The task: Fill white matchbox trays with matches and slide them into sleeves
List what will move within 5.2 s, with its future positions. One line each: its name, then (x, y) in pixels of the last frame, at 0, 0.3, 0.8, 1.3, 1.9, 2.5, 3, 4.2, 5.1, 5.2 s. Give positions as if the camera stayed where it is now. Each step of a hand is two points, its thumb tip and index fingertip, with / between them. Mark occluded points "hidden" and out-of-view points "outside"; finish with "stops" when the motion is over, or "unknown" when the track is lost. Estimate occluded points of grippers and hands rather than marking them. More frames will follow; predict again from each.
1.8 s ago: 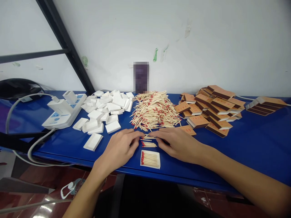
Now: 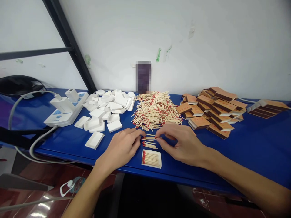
left hand: (139, 137)/(145, 138) (139, 137)/(145, 139) (139, 137)/(145, 138) (139, 139)/(146, 137) (139, 138)/(146, 137) (139, 138)/(146, 137) (138, 138)/(146, 137) (150, 175)/(144, 151) (145, 165)/(141, 151) (145, 165)/(141, 151)
right hand: (159, 138)/(157, 140) (153, 138)/(152, 141) (157, 135)/(158, 140) (158, 137)/(151, 135) (154, 144)/(151, 138) (152, 147)/(148, 142) (157, 135)/(148, 135) (155, 142)/(149, 143) stops

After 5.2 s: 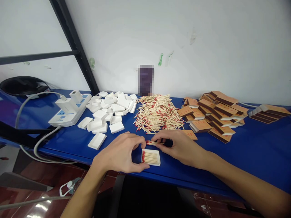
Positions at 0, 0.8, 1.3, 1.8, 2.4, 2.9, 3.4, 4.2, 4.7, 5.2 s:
white matchbox tray with matches: (151, 157) (151, 156) (152, 155) (153, 154) (153, 145) (154, 151) (155, 153) (153, 157) (152, 154) (153, 148)
bunch of red-tipped matches: (154, 143) (156, 143) (152, 152) (151, 152) hidden hidden hidden hidden hidden hidden
pair of red-tipped matches: hidden hidden (154, 142) (154, 142) (154, 142) (154, 142) (154, 142) (164, 148) (158, 149) hidden
left hand: (147, 166)/(142, 152) (147, 165)/(142, 151) (150, 165)/(142, 151) (150, 165)/(145, 151) (150, 151)/(147, 141) (153, 162)/(148, 147) (152, 162)/(149, 156) (150, 168)/(148, 152) (150, 165)/(141, 150) (151, 156)/(150, 140)
right hand: (157, 143)/(152, 145) (160, 143)/(153, 144) (156, 155)/(150, 159) (153, 159)/(147, 163) (163, 140)/(156, 136) (156, 145)/(150, 142) (161, 136)/(155, 137) (168, 149)/(169, 152) (165, 151)/(166, 152) (156, 142)/(158, 144)

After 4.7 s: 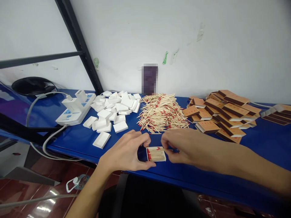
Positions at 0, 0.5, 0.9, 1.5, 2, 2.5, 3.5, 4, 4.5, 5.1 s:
white matchbox tray with matches: (156, 154) (156, 148) (154, 138) (155, 146) (156, 151) (156, 151) (156, 153) stops
left hand: (153, 165)/(144, 150) (155, 156)/(154, 140) (152, 143)/(154, 129) (154, 154)/(155, 144) (154, 158)/(151, 156) (153, 157)/(156, 150) (146, 137)/(150, 134) (142, 136)/(148, 127) (143, 138)/(149, 127) (145, 138)/(151, 132)
right hand: (169, 151)/(170, 152) (160, 142)/(162, 144) (161, 145)/(156, 136) (161, 152)/(158, 144) (165, 146)/(160, 148) (167, 139)/(160, 140) (165, 139)/(155, 134) (164, 139)/(147, 134) (164, 141)/(154, 137) (166, 140)/(162, 144)

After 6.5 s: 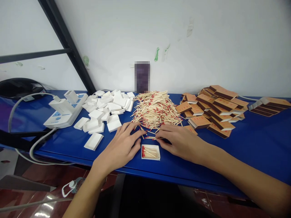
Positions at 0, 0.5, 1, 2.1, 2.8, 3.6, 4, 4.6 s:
left hand: (139, 139)/(148, 133) (140, 140)/(150, 132) (139, 140)/(151, 131) (138, 139)/(145, 139) (138, 139)/(146, 138) (139, 141)/(148, 137) (139, 142)/(153, 136) (141, 140)/(146, 134)
right hand: (159, 138)/(157, 141) (157, 139)/(152, 135) (156, 138)/(150, 134) (154, 138)/(154, 137) (158, 139)/(157, 138) (157, 138)/(157, 137) (157, 138)/(157, 138) (154, 139)/(155, 140)

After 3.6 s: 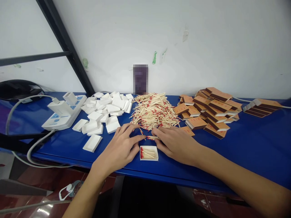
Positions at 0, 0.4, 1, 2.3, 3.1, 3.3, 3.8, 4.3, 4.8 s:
bunch of red-tipped matches: (153, 138) (154, 139) (153, 140) (152, 145) stops
left hand: (138, 142)/(147, 138) (138, 143)/(151, 137) (139, 141)/(145, 136) (134, 143)/(150, 138) (135, 141)/(145, 132) (135, 142)/(146, 132) (136, 141)/(145, 134) (138, 141)/(146, 136) (137, 141)/(145, 137)
right hand: (156, 139)/(156, 139) (155, 139)/(156, 140) (153, 140)/(154, 141) (162, 131)/(159, 131) (158, 129)/(159, 130) (158, 134)/(160, 138) (156, 136)/(157, 140) (159, 130)/(157, 133) (158, 131)/(154, 130)

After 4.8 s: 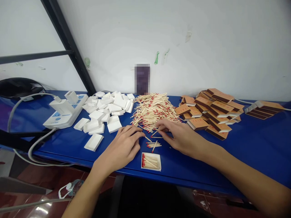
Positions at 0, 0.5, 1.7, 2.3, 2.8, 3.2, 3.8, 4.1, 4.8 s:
bunch of red-tipped matches: (154, 145) (154, 145) (154, 145) (153, 144) (157, 138) (151, 137) (146, 140) stops
single red-tipped match: (148, 139) (148, 139) (148, 139) (148, 139) (145, 139) (146, 142) (144, 144) (143, 144) hidden
right hand: (160, 131)/(155, 130) (159, 137)/(154, 136) (158, 137)/(152, 140) (156, 146)/(154, 147) (160, 138)/(160, 142) (154, 138)/(153, 141) (149, 143)/(146, 145) (153, 142)/(150, 146) (149, 142)/(146, 145)

